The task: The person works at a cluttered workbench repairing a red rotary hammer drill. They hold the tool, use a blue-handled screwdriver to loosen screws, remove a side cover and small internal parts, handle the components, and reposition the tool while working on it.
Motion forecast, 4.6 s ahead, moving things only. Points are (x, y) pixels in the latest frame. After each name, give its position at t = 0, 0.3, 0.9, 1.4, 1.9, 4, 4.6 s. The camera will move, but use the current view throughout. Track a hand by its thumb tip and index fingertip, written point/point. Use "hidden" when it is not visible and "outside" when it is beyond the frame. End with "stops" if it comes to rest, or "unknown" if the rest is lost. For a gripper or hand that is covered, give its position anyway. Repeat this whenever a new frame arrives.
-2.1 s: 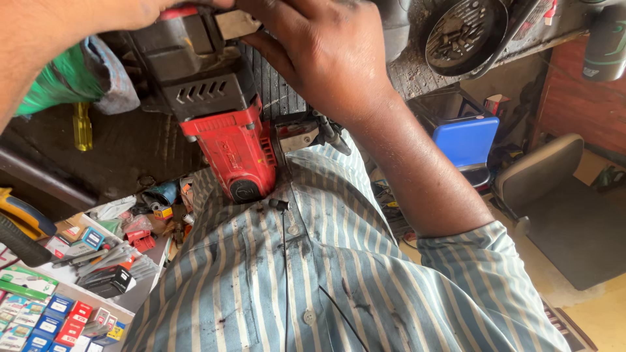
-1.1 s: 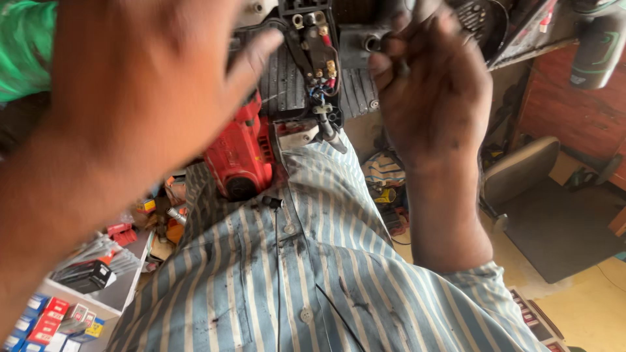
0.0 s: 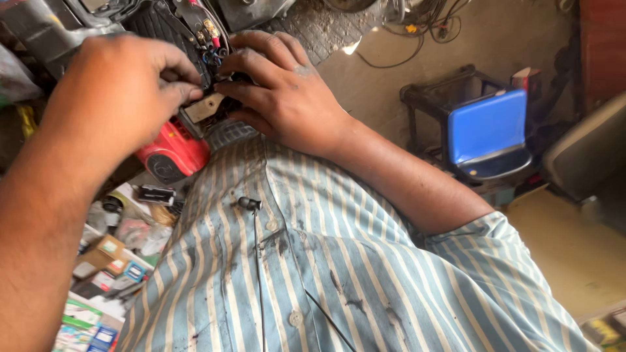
red and black rotary hammer drill: (98, 49) (90, 63) (92, 54) (95, 61) (78, 65) (183, 121) (179, 119)
left hand: (197, 88)/(190, 74) (204, 82)/(198, 78) (203, 91)/(195, 83) (217, 113)/(216, 70) (192, 112)/(151, 67) unknown
right hand: (236, 118)/(219, 88) (226, 108)/(218, 82) (226, 97)/(221, 83) (366, 10)/outside outside (219, 120)/(217, 117) (230, 114)/(209, 91)

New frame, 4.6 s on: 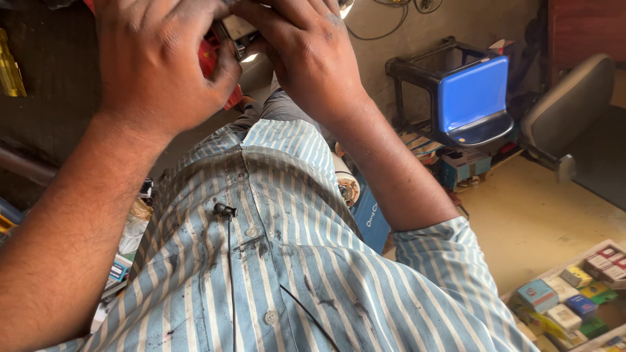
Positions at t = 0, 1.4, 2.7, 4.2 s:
red and black rotary hammer drill: (210, 44) outside outside outside
left hand: (205, 50)/(211, 26) outside (193, 35)/(180, 7) outside
right hand: (261, 47)/(243, 10) outside (298, 57)/(249, 7) outside

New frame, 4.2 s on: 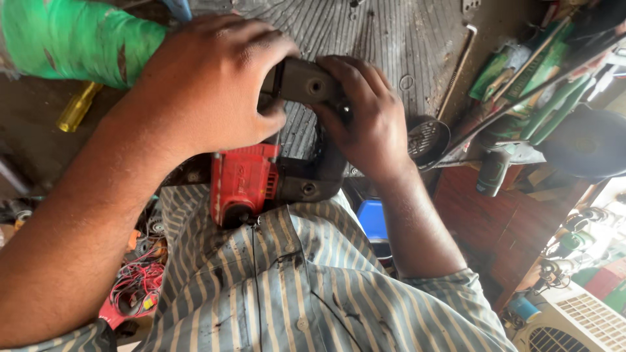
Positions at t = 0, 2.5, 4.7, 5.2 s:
red and black rotary hammer drill: (249, 122) (231, 122) hidden hidden
dark grey plastic handle cover: (331, 152) (319, 136) hidden hidden
right hand: (311, 103)/(325, 57) (288, 200)/(327, 140) unknown

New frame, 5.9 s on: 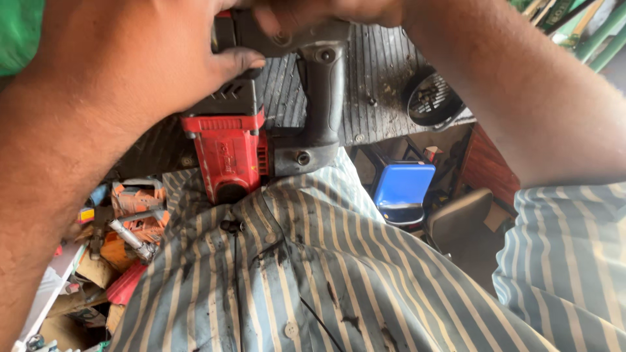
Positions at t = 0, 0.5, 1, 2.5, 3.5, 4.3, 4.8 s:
red and black rotary hammer drill: (223, 98) (214, 96) (207, 89) (218, 78) stops
dark grey plastic handle cover: (324, 103) (324, 109) (330, 118) (299, 69) (329, 101) stops
small metal screw: hidden hidden hidden hidden hidden (300, 171) (265, 171)
left hand: (252, 69)/(233, 4) (268, 68)/(241, 32) (244, 30)/(231, 24) (404, 75)/(402, 75) (419, 80)/(418, 82) (297, 171)/(298, 160) (257, 182)/(259, 167)
right hand: (296, 63)/(292, 42) (306, 58)/(302, 42) (288, 42)/(285, 34) (234, 13)/outside (315, 132)/(313, 111) (426, 102)/(425, 104) (427, 94)/(429, 90)

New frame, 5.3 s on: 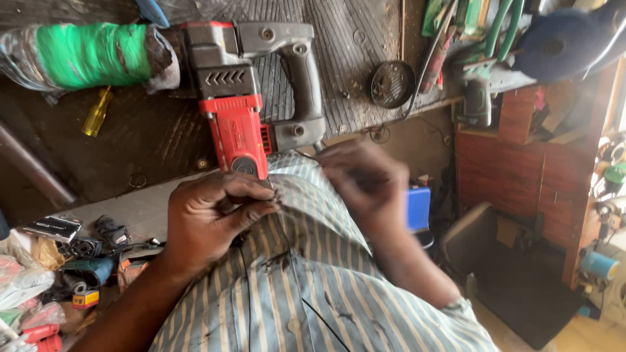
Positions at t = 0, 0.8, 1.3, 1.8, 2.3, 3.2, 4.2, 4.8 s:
red and black rotary hammer drill: (227, 80) (227, 80) (219, 93) (216, 96) stops
dark grey plastic handle cover: (306, 90) (306, 90) (296, 100) stops
small metal screw: (275, 198) (292, 160) (261, 37) (270, 38) (268, 39) (264, 40) hidden (262, 40)
left hand: (269, 207)/(265, 195) (284, 169)/(288, 153) (254, 45)/(254, 33) (255, 42)/(259, 36) (264, 53)/(267, 35) (249, 43)/(254, 37) (255, 44)/(257, 39) (241, 41)/(251, 38)
right hand: (334, 167)/(332, 160) (298, 175)/(296, 162) (297, 46)/(288, 44) (278, 40)/(267, 46) stops

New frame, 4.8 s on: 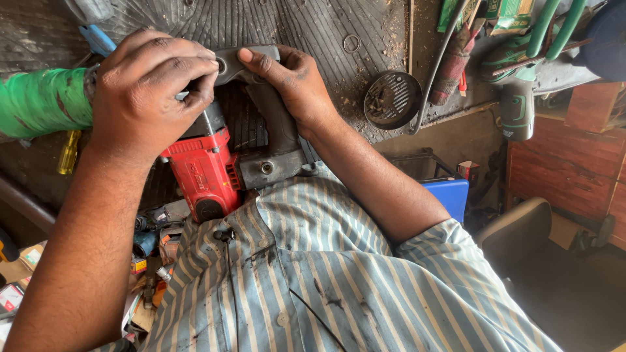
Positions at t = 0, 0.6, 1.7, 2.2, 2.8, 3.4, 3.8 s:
red and black rotary hammer drill: (196, 119) (194, 121) (193, 121) (201, 119) (204, 111) (209, 102) (200, 104)
dark grey plastic handle cover: (280, 123) (279, 124) (280, 124) (287, 112) (293, 101) (301, 100) (290, 111)
left hand: (199, 69)/(204, 69) (217, 71)/(200, 69) (215, 74)/(210, 62) (238, 65)/(215, 52) (249, 65)/(221, 52) (247, 59)/(234, 51) (233, 64)/(217, 51)
right hand: (248, 56)/(244, 60) (248, 56)/(243, 60) (249, 55)/(243, 58) (268, 44)/(262, 45) (277, 35)/(271, 42) (287, 31)/(276, 32) (265, 39)/(262, 44)

